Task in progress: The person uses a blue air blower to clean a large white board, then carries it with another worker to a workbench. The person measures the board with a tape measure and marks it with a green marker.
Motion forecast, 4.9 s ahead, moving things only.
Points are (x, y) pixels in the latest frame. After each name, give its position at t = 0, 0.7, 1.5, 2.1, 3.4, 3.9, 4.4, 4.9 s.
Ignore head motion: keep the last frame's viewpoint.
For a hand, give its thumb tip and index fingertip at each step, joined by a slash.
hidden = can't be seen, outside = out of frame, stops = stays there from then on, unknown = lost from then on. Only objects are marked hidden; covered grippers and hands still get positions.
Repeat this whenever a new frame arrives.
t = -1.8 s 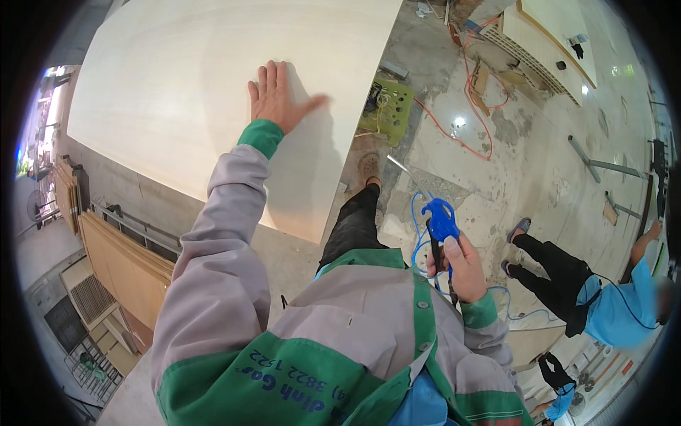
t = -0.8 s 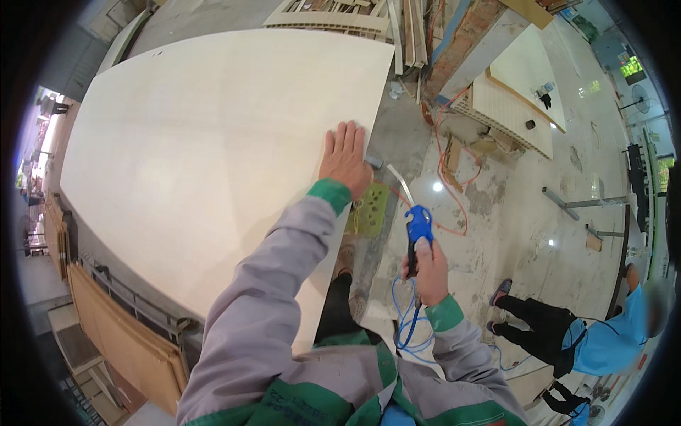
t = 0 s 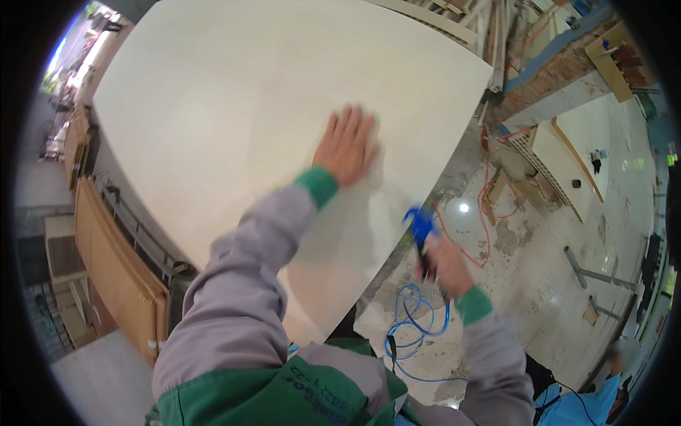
blue air blower gun with hose: (422, 228) (316, 289) (345, 123) (218, 50) (165, 176) (281, 32) (200, 78) (164, 117)
left hand: (374, 149)/(368, 117) (252, 264)/(239, 237) (175, 162)/(166, 142) unknown
right hand: (432, 237)/(425, 251) (322, 292)/(315, 300) (354, 125)/(332, 138) (223, 46)/(222, 60) (163, 181)/(169, 197) (278, 31)/(272, 49) (201, 81)/(192, 95) (161, 121)/(160, 135)

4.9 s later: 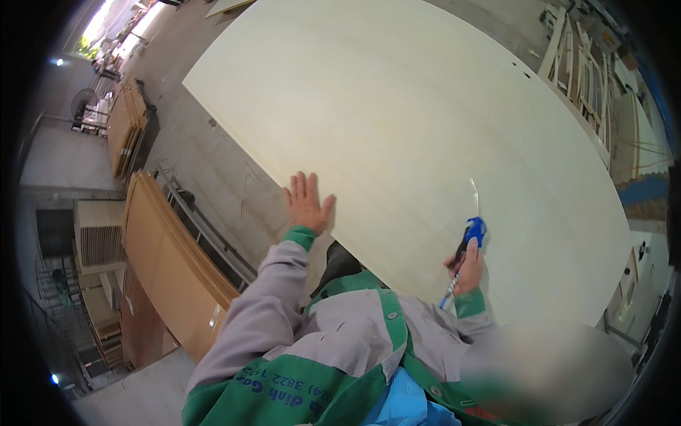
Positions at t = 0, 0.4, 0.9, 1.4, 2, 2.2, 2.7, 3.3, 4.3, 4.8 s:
blue air blower gun with hose: (473, 232) (420, 172) (447, 53) (449, 144) (322, 203) (294, 165) (268, 126) (346, 28) (321, 17) (266, 66)
left hand: (334, 196)/(312, 172) (392, 101)/(393, 79) (393, 28)/(388, 14) (403, 30)/(393, 16) (253, 155)/(254, 131) (233, 122)/(229, 105) (236, 102)/(230, 88) (316, 10)/(317, 0) (269, 58)/(285, 39) (208, 68)/(205, 67)
right hand: (476, 241)/(459, 249) (424, 176)/(418, 204) (452, 54)/(445, 70) (450, 149)/(429, 163) (320, 207)/(314, 222) (285, 172)/(284, 185) (268, 127)/(264, 145) (343, 26)/(338, 40) (314, 19)/(316, 32) (260, 69)/(260, 84)

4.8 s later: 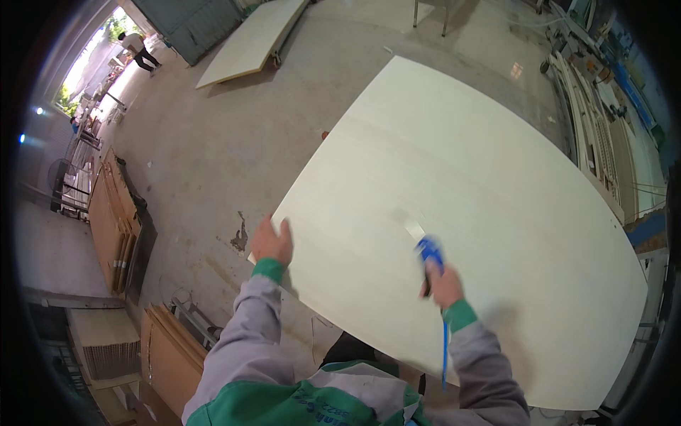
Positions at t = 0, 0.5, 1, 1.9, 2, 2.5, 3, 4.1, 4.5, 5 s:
blue air blower gun with hose: (430, 253) outside outside outside outside outside (593, 397) (552, 424) (588, 366) (588, 355)
left hand: (283, 222)/(267, 213) (388, 366)/(386, 356) (532, 388)/(522, 400) outside outside unknown
right hand: (428, 262)/(426, 282) outside outside outside outside unknown

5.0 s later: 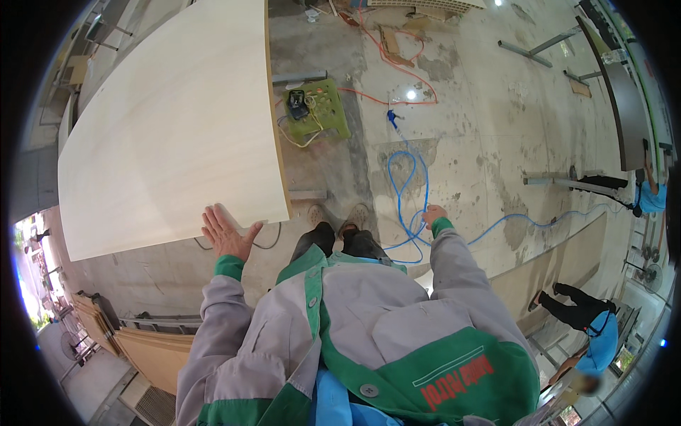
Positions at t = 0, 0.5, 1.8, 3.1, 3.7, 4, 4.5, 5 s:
blue air blower gun with hose: (393, 118) (381, 148) stops
right hand: (424, 214)/(426, 208) (395, 236)/(398, 232) (412, 238)/(411, 240) (404, 237)/(405, 238) (406, 237)/(407, 237) (407, 239)/(408, 239) stops

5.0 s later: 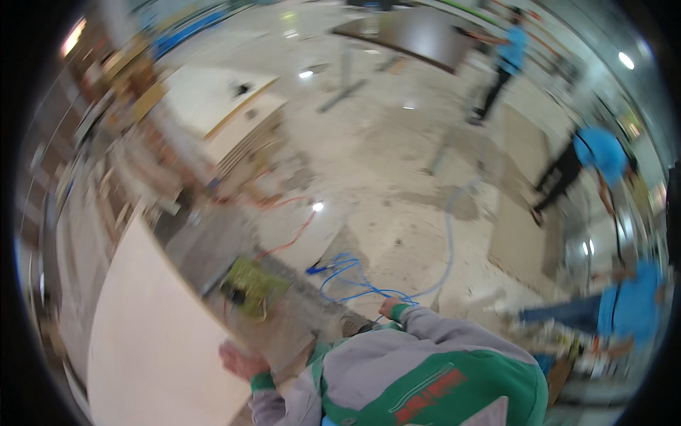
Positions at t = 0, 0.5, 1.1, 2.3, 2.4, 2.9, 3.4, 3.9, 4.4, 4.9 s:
large white board: (149, 351) (149, 351) (149, 351) (136, 418) (135, 419) outside outside outside hidden hidden
left hand: (252, 345)/(225, 342) (264, 340)/(246, 330) (245, 343)/(233, 348) (288, 373)/(295, 360) (292, 380)/(297, 365) outside/(345, 425) outside/(341, 425) outside outside outside
right hand: (382, 313)/(384, 313) (294, 294)/(302, 295) (171, 243)/(178, 254) (165, 230)/(173, 241) (167, 230)/(173, 243) (191, 265)/(201, 283) (170, 245)/(187, 245) (174, 268)/(191, 261) (218, 318)/(234, 301) (219, 368)/(234, 346)

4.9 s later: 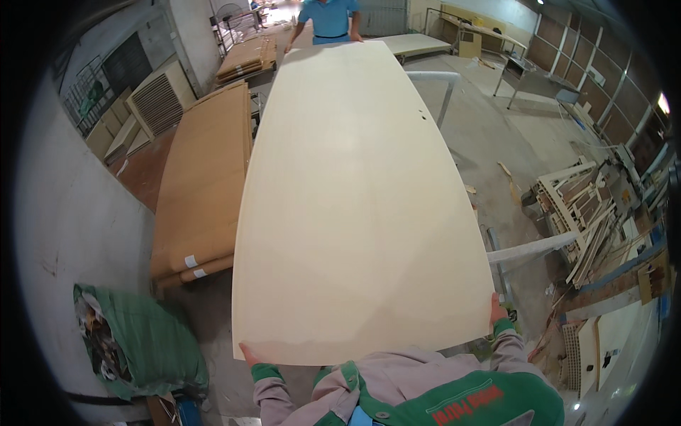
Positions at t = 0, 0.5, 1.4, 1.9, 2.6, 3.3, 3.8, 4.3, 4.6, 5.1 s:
large white board: (346, 176) (328, 132) (297, 88) (296, 67) (297, 51) (314, 38) (329, 31) (339, 25) (350, 23) (363, 22)
left hand: (237, 343)/(250, 330) (233, 280)/(247, 274) (220, 178)/(232, 180) (229, 131)/(238, 135) (236, 89)/(243, 93) (264, 61)/(268, 67) (280, 51)/(284, 55) (296, 41)/(297, 46) (307, 36)/(307, 41) (323, 34)/(324, 38)
right hand: (493, 293)/(492, 310) (461, 229)/(464, 247) (383, 137)/(391, 155) (362, 99)/(369, 114) (339, 72)/(341, 83) (351, 57)/(353, 66) (358, 52)/(358, 61) (367, 48)/(367, 56) (374, 46)/(373, 54) (386, 44)/(385, 52)

